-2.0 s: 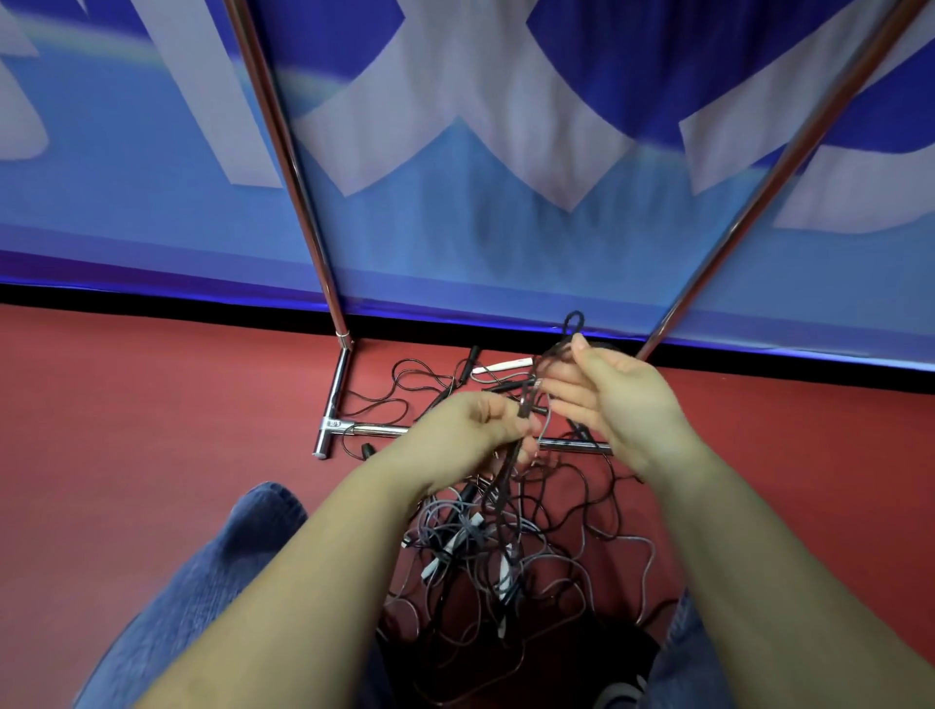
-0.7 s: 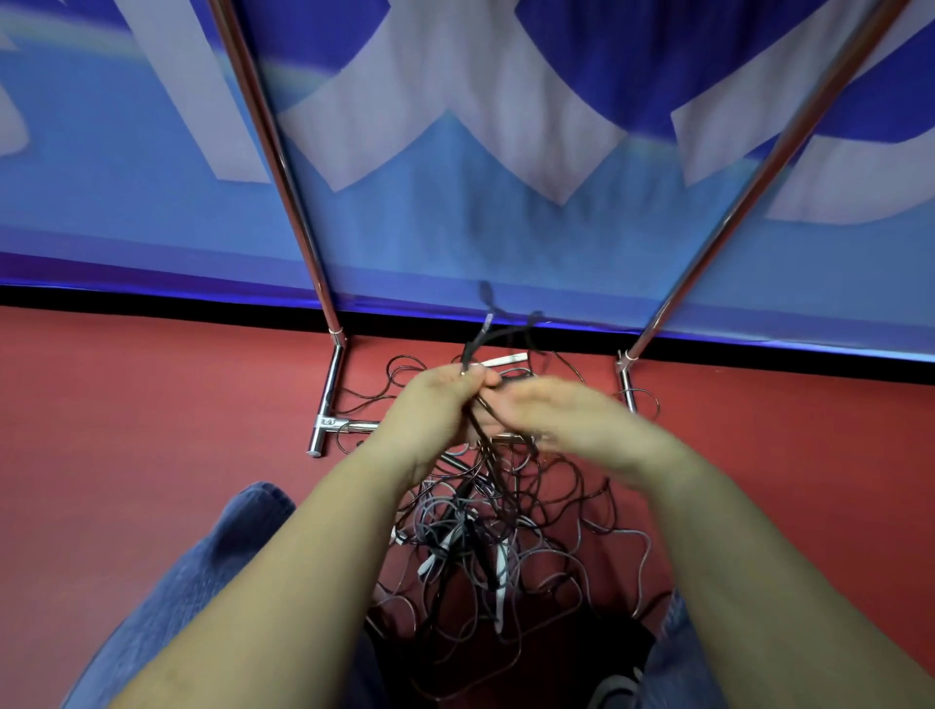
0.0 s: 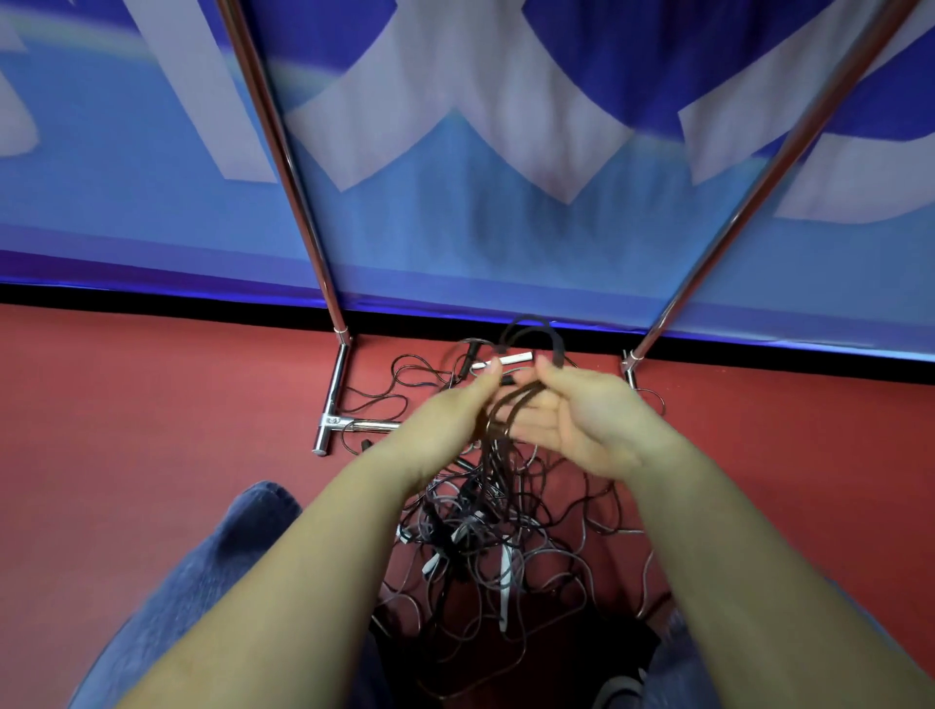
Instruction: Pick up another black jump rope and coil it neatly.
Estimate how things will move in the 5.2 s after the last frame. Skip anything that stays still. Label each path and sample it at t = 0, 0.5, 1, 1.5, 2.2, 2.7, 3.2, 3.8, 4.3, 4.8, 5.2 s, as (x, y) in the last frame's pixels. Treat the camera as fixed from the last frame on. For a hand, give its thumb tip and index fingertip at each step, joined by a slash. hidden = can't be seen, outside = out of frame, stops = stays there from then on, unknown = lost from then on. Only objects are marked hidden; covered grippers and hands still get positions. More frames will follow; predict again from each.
black jump rope: (498, 424) (491, 470) (488, 474) (512, 410) (512, 400) (519, 408) (514, 399) (425, 327) (526, 516) hidden hidden
left hand: (514, 353)/(538, 405) (491, 369)/(505, 396) (425, 314)/(467, 326) (537, 440)/(527, 447) (538, 408)/(555, 436) (539, 438)/(571, 434) (540, 423)/(535, 440) (444, 314)/(460, 334) (524, 536)/(506, 541) unknown
right hand: (530, 357)/(512, 379) (574, 327)/(545, 343) (484, 424)/(495, 443) (592, 314)/(581, 326) (546, 340)/(542, 337) (565, 319)/(533, 356) (587, 310)/(589, 358) (494, 397)/(525, 438) (548, 499)/(576, 516) unknown

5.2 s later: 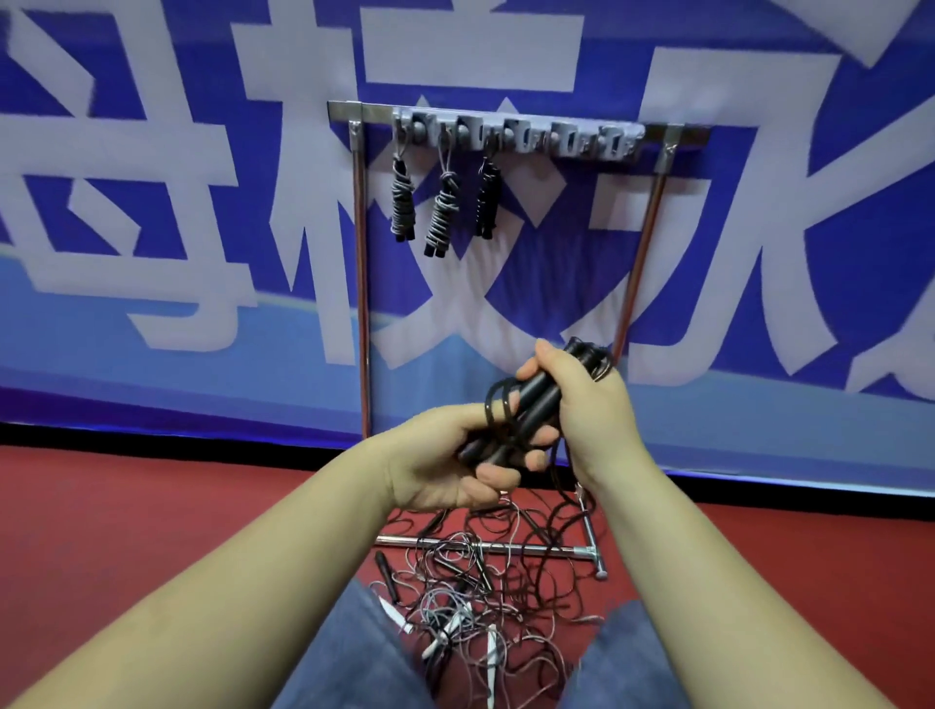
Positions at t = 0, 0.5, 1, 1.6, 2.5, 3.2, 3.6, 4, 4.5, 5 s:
black jump rope: (526, 408) (505, 390) (453, 398) (458, 428) (452, 486) (429, 469) (447, 477) (437, 437) (434, 467) (449, 431)
left hand: (533, 391)/(559, 448) (472, 383)/(457, 387) (424, 348)/(431, 369) (449, 396)/(484, 392) (453, 432)/(484, 444) (409, 417)/(413, 438) (432, 430)/(444, 458) (402, 404)/(425, 417) (426, 415)/(429, 441) (423, 419)/(428, 426)
right hand: (536, 343)/(526, 376) (541, 341)/(515, 361) (422, 427)/(434, 480) (442, 423)/(445, 454) (451, 448)/(448, 525) (432, 468)/(451, 488) (451, 468)/(434, 542) (441, 466)/(417, 515) (449, 455)/(492, 496) (482, 446)/(455, 462)

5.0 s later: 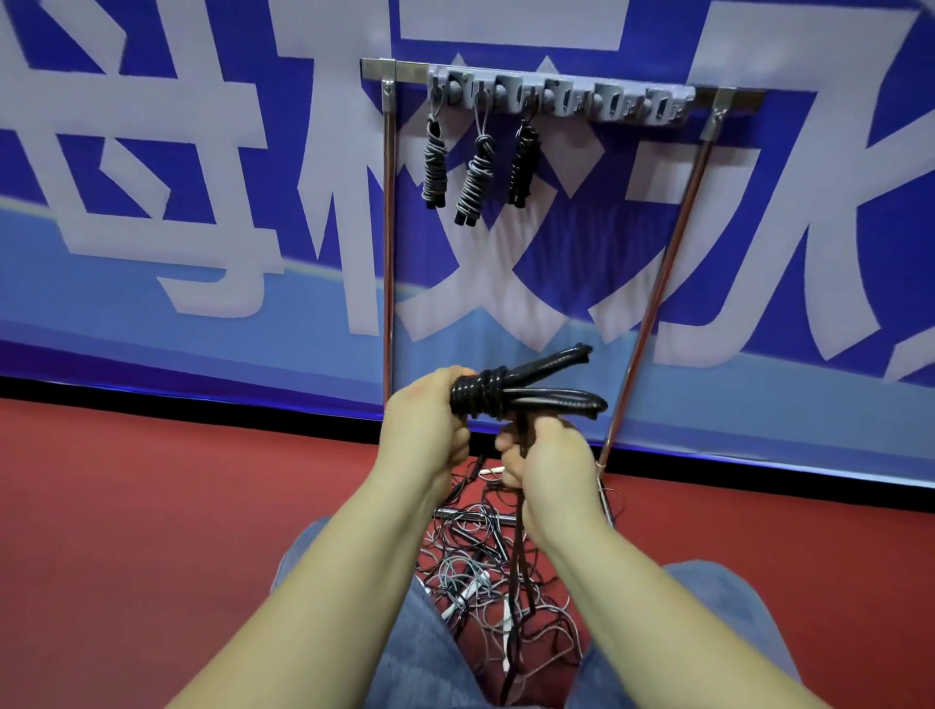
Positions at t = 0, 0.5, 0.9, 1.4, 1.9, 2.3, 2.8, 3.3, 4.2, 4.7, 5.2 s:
black jump rope: (492, 393) (494, 385) (494, 395) (458, 379) (500, 439) (519, 430) (471, 391) (500, 425) (465, 409) (498, 467) (512, 461)
left hand: (465, 380)/(473, 387) (468, 356)/(479, 369) (511, 453)/(502, 427) (454, 414)/(449, 407) (475, 475)/(475, 450) (519, 491)/(506, 459) (461, 432)/(450, 420) (472, 460)/(474, 434) (451, 453)/(444, 438) (470, 509)/(473, 486) (502, 534)/(495, 499)
right hand: (524, 410)/(498, 424) (505, 381)/(518, 426) (494, 406)/(485, 424) (505, 423)/(513, 444) (509, 399)/(531, 422) (521, 380)/(548, 423) (501, 444)/(515, 465) (520, 410)/(558, 419) (497, 458)/(504, 492) (518, 444)/(568, 474) (537, 414)/(568, 475)

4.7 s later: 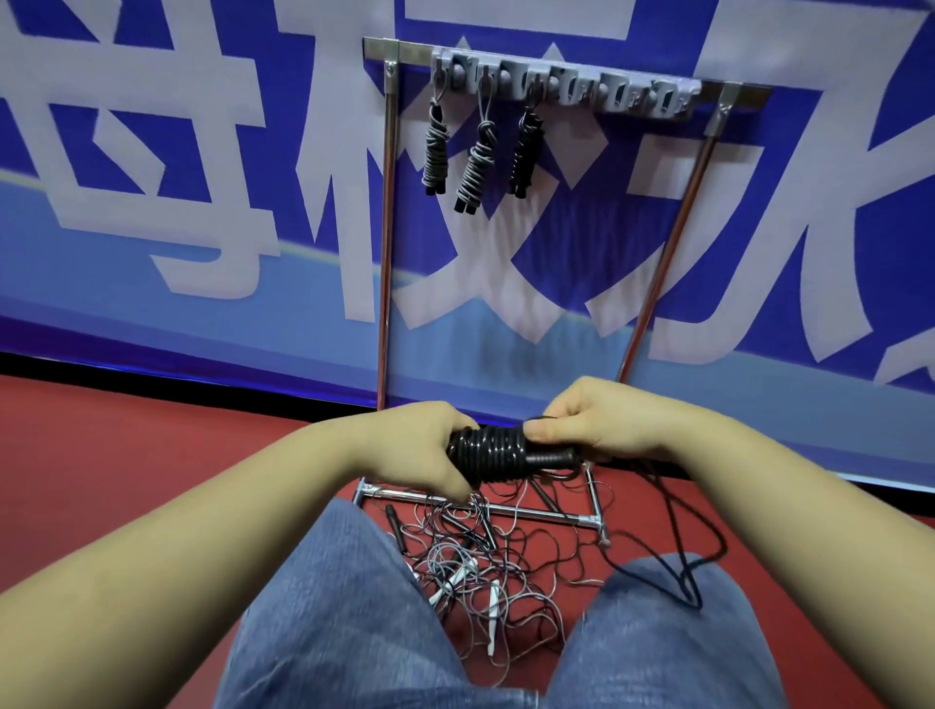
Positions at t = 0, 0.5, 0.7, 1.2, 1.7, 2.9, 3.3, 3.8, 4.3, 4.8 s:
black jump rope: (489, 453) (504, 448) (503, 419) (470, 397) (511, 432) (487, 401) (530, 371) (473, 343) (513, 391) (500, 360)
left hand: (461, 494)/(465, 471) (491, 519)/(485, 485) (499, 485)/(488, 469) (449, 431)/(447, 418) (473, 475)/(475, 446) (460, 424)/(459, 404) (508, 429)/(495, 402) (456, 391)/(444, 378) (477, 452)/(466, 419) (472, 436)/(483, 424)
right hand: (511, 431)/(559, 462) (530, 402)/(559, 463) (540, 401)/(525, 420) (506, 450)/(523, 441) (548, 384)/(580, 437) (498, 382)/(502, 378) (541, 358)/(570, 364) (522, 393)/(532, 424) (509, 350)/(527, 351) (535, 340)/(500, 350)

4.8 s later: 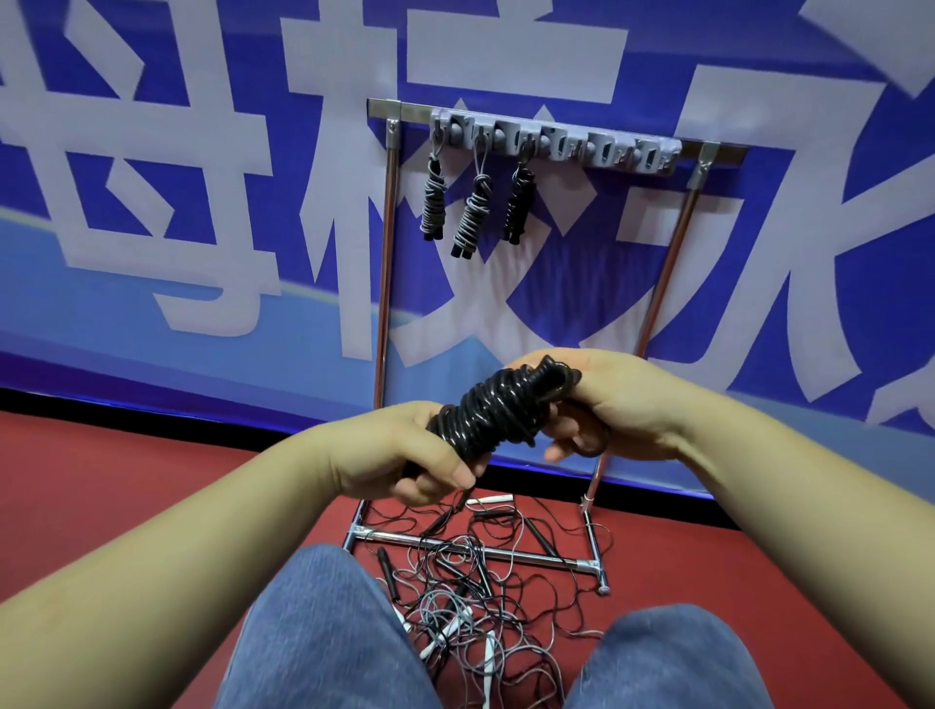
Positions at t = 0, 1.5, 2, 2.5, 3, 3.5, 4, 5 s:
black jump rope: (491, 412) (502, 383) (511, 371) (486, 360) (464, 362) (468, 383) (474, 385) (464, 399)
left hand: (463, 490)/(474, 478) (486, 325)/(523, 394) (489, 331)/(495, 378) (505, 304)/(515, 350) (464, 310)/(491, 341) (466, 323)/(495, 336) (463, 315)/(503, 340) (463, 326)/(499, 350)
right hand: (526, 391)/(492, 401) (487, 356)/(503, 402) (494, 359)/(524, 402) (498, 337)/(509, 376) (513, 349)/(488, 339) (502, 346)/(510, 303) (516, 333)/(527, 365) (510, 358)/(507, 348)

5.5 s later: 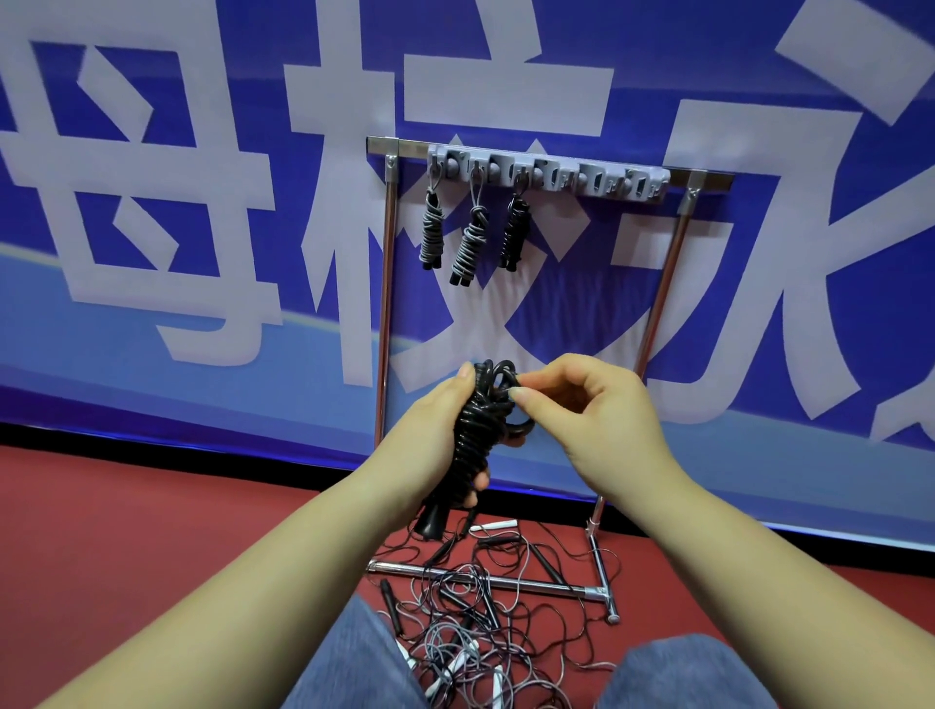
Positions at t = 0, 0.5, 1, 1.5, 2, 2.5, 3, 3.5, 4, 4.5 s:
black jump rope: (472, 437) (465, 437) (448, 441) (462, 433) (476, 406) (496, 400) (472, 410) (453, 454) (453, 475) (453, 457)
left hand: (476, 360)/(513, 390) (472, 356)/(516, 400) (467, 361)/(520, 398) (480, 347)/(514, 379) (525, 455)/(503, 391) (497, 416)/(506, 364) (510, 412)/(506, 391) (465, 384)/(503, 415) (482, 414)/(501, 452) (474, 389)/(503, 417)
right hand: (510, 391)/(513, 389) (508, 389)/(513, 388) (510, 381)/(508, 378) (506, 381)/(512, 387) (521, 391)/(508, 398) (507, 382)/(513, 381) (507, 386)/(534, 381) (505, 407)/(503, 393) (503, 413)/(510, 423) (501, 404)/(488, 381)

